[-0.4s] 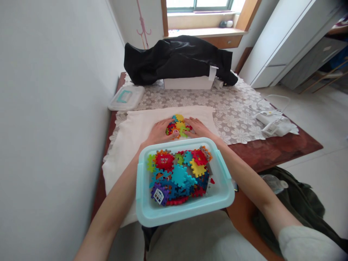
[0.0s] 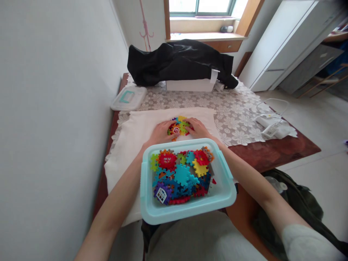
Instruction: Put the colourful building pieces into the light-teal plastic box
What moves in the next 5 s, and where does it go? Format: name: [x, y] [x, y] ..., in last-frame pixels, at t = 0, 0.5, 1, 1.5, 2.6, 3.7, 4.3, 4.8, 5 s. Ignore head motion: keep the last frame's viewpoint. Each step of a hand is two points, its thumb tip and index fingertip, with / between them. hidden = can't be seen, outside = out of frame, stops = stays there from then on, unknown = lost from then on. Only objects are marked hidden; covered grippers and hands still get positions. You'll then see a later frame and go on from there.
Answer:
bunch of orange, blue and red building pieces: [173, 128] [169, 129] [167, 130] [167, 129] [166, 128] [167, 128] [162, 130] [157, 129] [158, 127]
bunch of green, yellow and red building pieces: [184, 127] [181, 127] [182, 124] [182, 124] [184, 122] [185, 122] [188, 121] stops
left hand: [178, 134]/[177, 122] [176, 139]/[173, 120] [173, 139]/[170, 121] [173, 135]/[170, 121] [164, 126]/[167, 121] [171, 134]/[170, 123] [160, 138]/[163, 123] [157, 134]/[160, 121] [157, 132]/[159, 121]
right hand: [185, 127]/[182, 122] [176, 127]/[174, 120] [179, 130]/[176, 117] [180, 128]/[175, 117] [180, 123]/[177, 118] [183, 123]/[178, 119] [191, 127]/[184, 117] [191, 124]/[186, 115] [188, 124]/[186, 116]

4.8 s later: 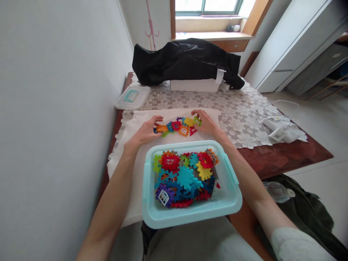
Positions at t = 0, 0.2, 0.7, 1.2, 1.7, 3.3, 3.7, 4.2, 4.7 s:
bunch of orange, blue and red building pieces: [161, 129] [162, 127] [162, 128] [162, 130] [162, 132] [168, 126] stops
left hand: [161, 134]/[164, 120] [161, 132]/[163, 120] [165, 134]/[165, 132] [167, 137]/[167, 124] [164, 138]/[164, 129] [174, 132]/[170, 128] [174, 133]/[169, 128] [166, 134]/[165, 127] [168, 134]/[166, 128]
right hand: [195, 125]/[190, 115] [192, 125]/[190, 116] [189, 127]/[186, 121] [191, 124]/[186, 116] [189, 125]/[187, 120] [199, 127]/[194, 118] [191, 124]/[191, 118] [191, 125]/[193, 121] [190, 125]/[193, 120]

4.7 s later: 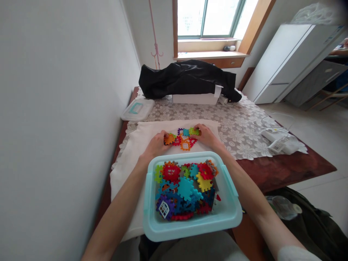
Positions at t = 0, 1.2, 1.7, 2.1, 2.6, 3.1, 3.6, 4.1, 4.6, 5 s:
bunch of green, yellow and red building pieces: [195, 132] [186, 143] [195, 139] [194, 141] [194, 142] [194, 141] [193, 142] [192, 139] stops
left hand: [170, 144]/[168, 138] [177, 145]/[169, 137] [175, 144]/[170, 136] [178, 143]/[178, 132] [175, 144]/[177, 134] [176, 145]/[177, 139] [174, 147]/[175, 141] [172, 144]/[173, 140] [172, 144]/[171, 142] [170, 140]/[167, 143]
right hand: [191, 136]/[194, 131] [185, 150]/[183, 143] [194, 147]/[193, 140] [194, 147]/[191, 139] [194, 147]/[187, 141] [194, 146]/[188, 142] [191, 147]/[187, 142] [190, 142]/[186, 139] [185, 142]/[187, 139] [185, 139]/[190, 141]

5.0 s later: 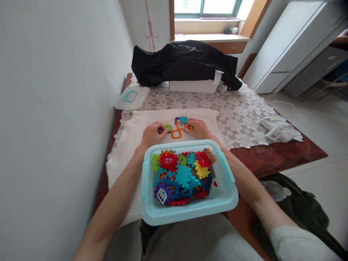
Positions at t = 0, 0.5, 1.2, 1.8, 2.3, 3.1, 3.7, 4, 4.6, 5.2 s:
bunch of orange, blue and red building pieces: [160, 130] [148, 152] [178, 180] [164, 193] stops
bunch of green, yellow and red building pieces: [190, 128] [194, 125] [204, 173] [207, 177] stops
green and purple window pieces: [168, 128] [168, 128] [168, 128] [170, 131] [171, 132] [166, 130] [165, 131] [166, 132] [169, 129] [176, 134]
bunch of teal, orange and purple pieces: [182, 120] [182, 120] [182, 120] [183, 126] [183, 130] [188, 125] [188, 125] [188, 125] [183, 126] [184, 126]
left hand: [167, 129]/[164, 133] [167, 143]/[158, 154] [192, 181]/[190, 179] [179, 136]/[174, 121] [175, 138]/[175, 126] [169, 134]/[168, 123] [171, 134]/[166, 127] [167, 137]/[168, 126] [175, 133]/[170, 128] [177, 138]/[175, 135]
right hand: [182, 129]/[188, 131] [185, 121]/[196, 128] [197, 170]/[187, 166] [176, 134]/[174, 123] [179, 132]/[175, 126] [183, 128]/[181, 121] [191, 129]/[186, 117] [190, 130]/[185, 122] [182, 130]/[180, 124] [181, 129]/[181, 124]

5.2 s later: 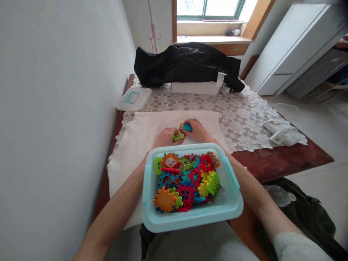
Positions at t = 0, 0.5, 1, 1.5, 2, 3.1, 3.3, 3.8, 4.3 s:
light-teal plastic box: [191, 186] [191, 186] [191, 186] [191, 186] [191, 186] [191, 186] [191, 186] [192, 180] [182, 122]
green and purple window pieces: [178, 136] [172, 134] [172, 134] [162, 123] [178, 188] stops
bunch of teal, orange and purple pieces: [186, 128] [187, 129] [186, 130] [195, 121] [199, 163] stops
left hand: [179, 140]/[177, 137] [175, 138]/[171, 134] [175, 138]/[173, 134] [164, 125]/[159, 124] [168, 128]/[168, 132] [175, 151]/[180, 137] [175, 151]/[181, 137] [183, 148]/[189, 138] unknown
right hand: [183, 131]/[183, 126] [184, 133]/[183, 127] [183, 135]/[182, 129] [201, 125]/[197, 121] [185, 127]/[181, 126] [214, 160]/[201, 147] [214, 156]/[203, 142] [206, 138]/[203, 134] [202, 101]/[203, 98]

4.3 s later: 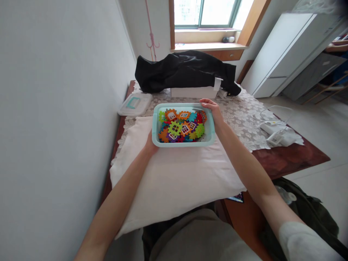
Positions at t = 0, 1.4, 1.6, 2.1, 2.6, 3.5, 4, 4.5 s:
light-teal plastic box: [183, 125] [183, 128] [182, 128] [178, 127] [177, 127] [176, 118] [170, 118] [169, 117]
right hand: [201, 105]/[202, 102] [175, 143]/[163, 135] [175, 143]/[162, 137] [174, 139]/[159, 137] [173, 139]/[157, 139] [174, 132]/[163, 136] [173, 134]/[157, 135] [178, 145]/[164, 138]

